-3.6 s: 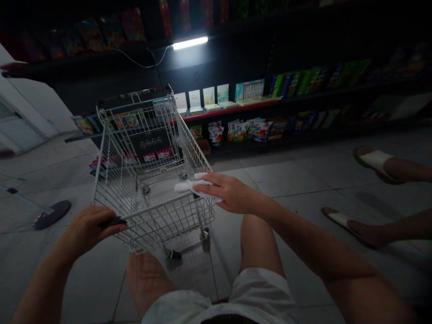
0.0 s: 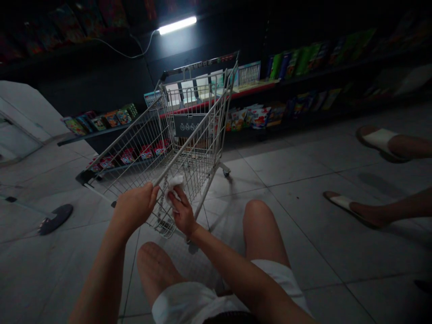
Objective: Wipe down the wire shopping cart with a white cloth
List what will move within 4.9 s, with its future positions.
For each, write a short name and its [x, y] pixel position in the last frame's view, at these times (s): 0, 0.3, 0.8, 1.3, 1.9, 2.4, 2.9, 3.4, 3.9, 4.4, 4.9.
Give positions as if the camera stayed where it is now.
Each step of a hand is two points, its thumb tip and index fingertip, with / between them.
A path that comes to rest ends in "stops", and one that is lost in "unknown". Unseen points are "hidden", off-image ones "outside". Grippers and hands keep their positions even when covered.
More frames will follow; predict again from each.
wire shopping cart: [175, 155] [175, 156] [176, 154] [174, 155] [174, 156] [173, 155] [172, 159] [172, 157] [172, 155] [169, 161] [168, 162]
white cloth: [174, 187] [154, 169] [171, 164] [166, 165] [200, 135] [179, 183] [199, 194] [197, 186] [186, 190] [196, 153] [180, 158]
left hand: [158, 190]/[150, 197] [154, 193]/[147, 201] [171, 176]/[157, 183] [154, 177]/[151, 185] [154, 178]/[150, 186] [153, 180]/[149, 187] [153, 180]/[148, 187] [154, 179]/[149, 186] [154, 178]/[149, 186] [147, 185]/[140, 193] [155, 165]/[151, 173]
right hand: [174, 210]/[168, 194] [170, 181]/[156, 180] [176, 187]/[169, 173] [175, 186]/[169, 173] [194, 150]/[193, 133] [185, 192]/[177, 191] [202, 193]/[197, 185] [194, 194]/[194, 183] [183, 190]/[183, 176] [194, 167]/[189, 157] [180, 176]/[171, 164]

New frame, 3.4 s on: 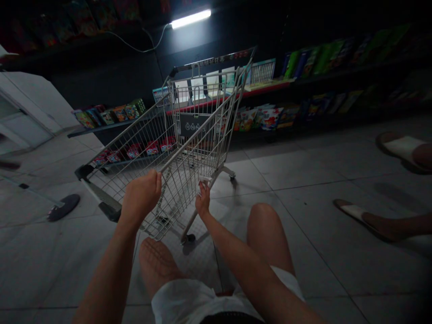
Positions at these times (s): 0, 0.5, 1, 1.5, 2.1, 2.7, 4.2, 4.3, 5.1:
wire shopping cart: [180, 155] [180, 153] [176, 158] [175, 159] [176, 160] [172, 162] stops
white cloth: [202, 185] [191, 189] [203, 151] [187, 156] [195, 151] [202, 158] [199, 167] [196, 152] [203, 146]
left hand: [160, 176]/[155, 183] [160, 175]/[155, 183] [153, 181]/[146, 189] [162, 162]/[158, 170] [184, 155]/[171, 163] [170, 159]/[163, 167] [181, 147]/[174, 153] stops
right hand: [198, 193]/[199, 182] [187, 189]/[189, 174] [200, 166]/[195, 155] [186, 174]/[178, 162] [194, 170]/[188, 155] [197, 177]/[195, 164] [203, 179]/[195, 169] [202, 167]/[196, 153] [199, 152]/[199, 146]

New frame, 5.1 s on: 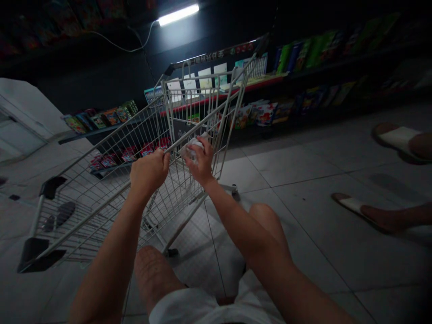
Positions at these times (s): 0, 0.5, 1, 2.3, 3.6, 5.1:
wire shopping cart: [161, 168] [159, 167] [161, 168] [151, 175] [128, 192] [135, 179]
white cloth: [194, 148] [195, 189] [212, 163] [223, 89] [233, 86] [194, 154]
left hand: [169, 155]/[161, 159] [168, 156]/[160, 160] [167, 157]/[159, 163] [164, 161]/[156, 168] [121, 183]/[115, 196] [171, 148]/[160, 155]
right hand: [190, 155]/[190, 149] [199, 191]/[194, 190] [212, 163]/[212, 156] [229, 87]/[227, 78] [241, 97]/[231, 85] [193, 166]/[186, 162]

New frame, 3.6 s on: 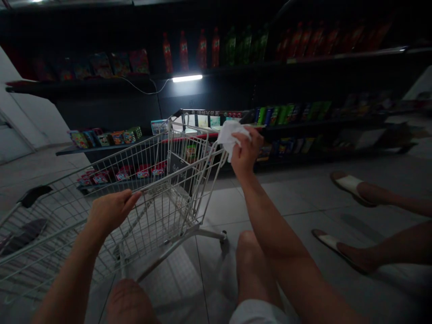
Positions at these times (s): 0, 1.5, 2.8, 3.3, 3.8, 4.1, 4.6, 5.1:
wire shopping cart: [143, 202] [151, 192] [150, 192] [147, 193] [146, 191] [146, 194] [142, 197] [137, 199]
white cloth: [231, 136] [198, 178] [180, 227] [206, 173] [209, 169] [201, 205] [243, 133] [232, 134]
left hand: [140, 194]/[130, 205] [183, 171]/[172, 175] [184, 171]/[174, 174] [182, 172]/[172, 176] [183, 172]/[172, 177] [182, 172]/[172, 176] [179, 178]/[166, 184] [165, 191]/[151, 198]
right hand: [236, 143]/[230, 135] [196, 188]/[190, 183] [180, 237]/[175, 241] [204, 175]/[199, 171] [202, 177]/[202, 171] [202, 209]/[198, 203] [238, 133]/[236, 124] [221, 148]/[219, 143]

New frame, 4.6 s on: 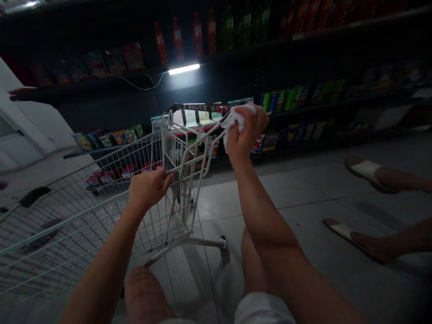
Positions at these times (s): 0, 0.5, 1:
wire shopping cart: [135, 196] [129, 199] [113, 205]
white cloth: [234, 123] [221, 125] [173, 194]
left hand: [171, 176]/[161, 182] [157, 189]/[144, 197] [127, 197]/[120, 207]
right hand: [229, 124]/[227, 113] [210, 141]/[208, 136] [172, 217]/[167, 220]

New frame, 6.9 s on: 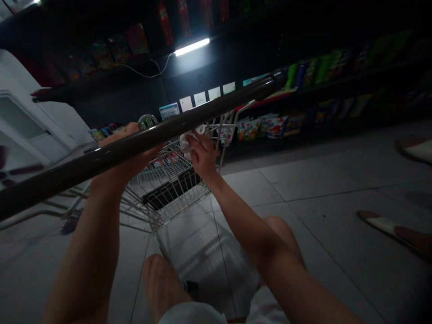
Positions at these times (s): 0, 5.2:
white cloth: [191, 140] [188, 183]
right hand: [195, 151]/[186, 139] [202, 168]/[204, 165]

